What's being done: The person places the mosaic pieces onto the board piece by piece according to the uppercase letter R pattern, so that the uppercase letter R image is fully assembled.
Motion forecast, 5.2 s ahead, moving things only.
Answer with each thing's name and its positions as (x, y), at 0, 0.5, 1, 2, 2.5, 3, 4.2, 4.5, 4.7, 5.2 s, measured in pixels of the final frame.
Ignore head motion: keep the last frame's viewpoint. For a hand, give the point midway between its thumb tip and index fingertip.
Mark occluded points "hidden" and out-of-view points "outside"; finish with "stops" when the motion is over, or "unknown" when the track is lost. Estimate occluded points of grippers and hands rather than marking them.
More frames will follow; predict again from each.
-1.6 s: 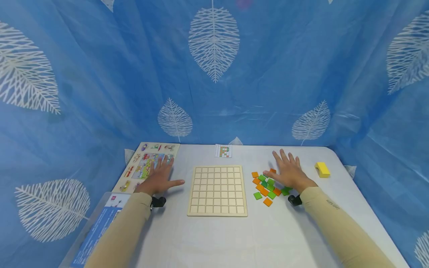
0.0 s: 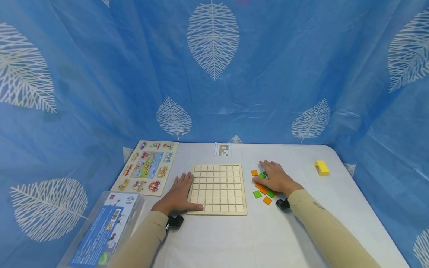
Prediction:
orange square tile: (255, 173) (255, 173) (254, 173) (254, 172) (252, 172) (245, 171) (220, 173) (216, 174) (214, 173) (210, 174)
right hand: (259, 171) (256, 171) (255, 175) (254, 173) (252, 173) (244, 172) (219, 174) (216, 174) (214, 174) (211, 174)

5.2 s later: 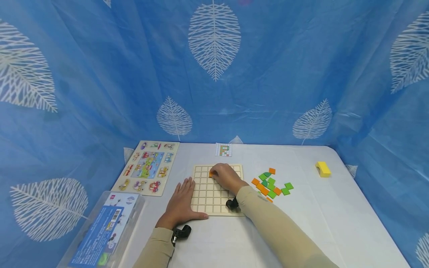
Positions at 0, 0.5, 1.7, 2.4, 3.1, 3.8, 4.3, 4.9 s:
right hand: (211, 174) (211, 175) (211, 175) (211, 174) (213, 174) (220, 171) (228, 170) (239, 170)

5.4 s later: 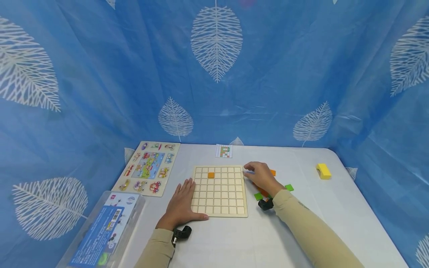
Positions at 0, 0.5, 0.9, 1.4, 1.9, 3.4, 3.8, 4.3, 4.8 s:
right hand: (245, 171) (251, 172) (255, 172) (259, 173) (263, 175) (264, 180) stops

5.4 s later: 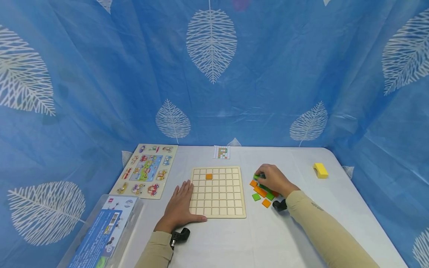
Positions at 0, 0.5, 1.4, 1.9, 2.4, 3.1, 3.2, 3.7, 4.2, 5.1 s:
green square tile: (257, 177) (254, 177) (244, 178) (239, 178) (233, 178) (223, 179) (221, 179) (215, 177) stops
right hand: (258, 179) (255, 179) (245, 178) (241, 178) (234, 178) (223, 178) (222, 178) (217, 178) stops

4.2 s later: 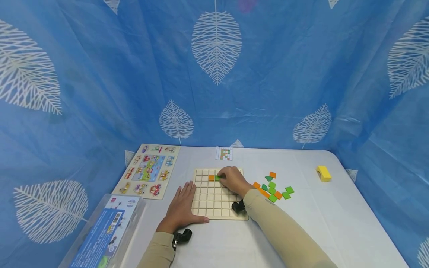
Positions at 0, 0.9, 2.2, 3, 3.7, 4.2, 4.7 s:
right hand: (219, 179) (219, 179) (229, 175) (242, 172) (253, 170) (260, 169) (267, 168)

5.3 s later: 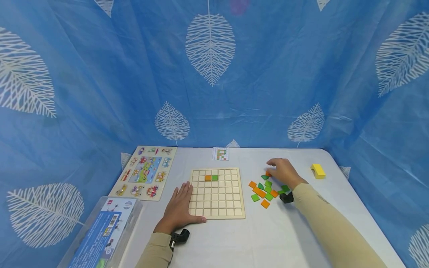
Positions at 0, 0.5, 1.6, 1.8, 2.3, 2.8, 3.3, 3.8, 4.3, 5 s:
orange square tile: (268, 173) (268, 173) (268, 173) (269, 174) (269, 173) (269, 173) (267, 172) (264, 171) (258, 173) (251, 172)
right hand: (268, 168) (269, 169) (270, 175) (270, 175) (270, 174) (271, 173) (269, 173) (265, 173) (259, 174) (251, 172)

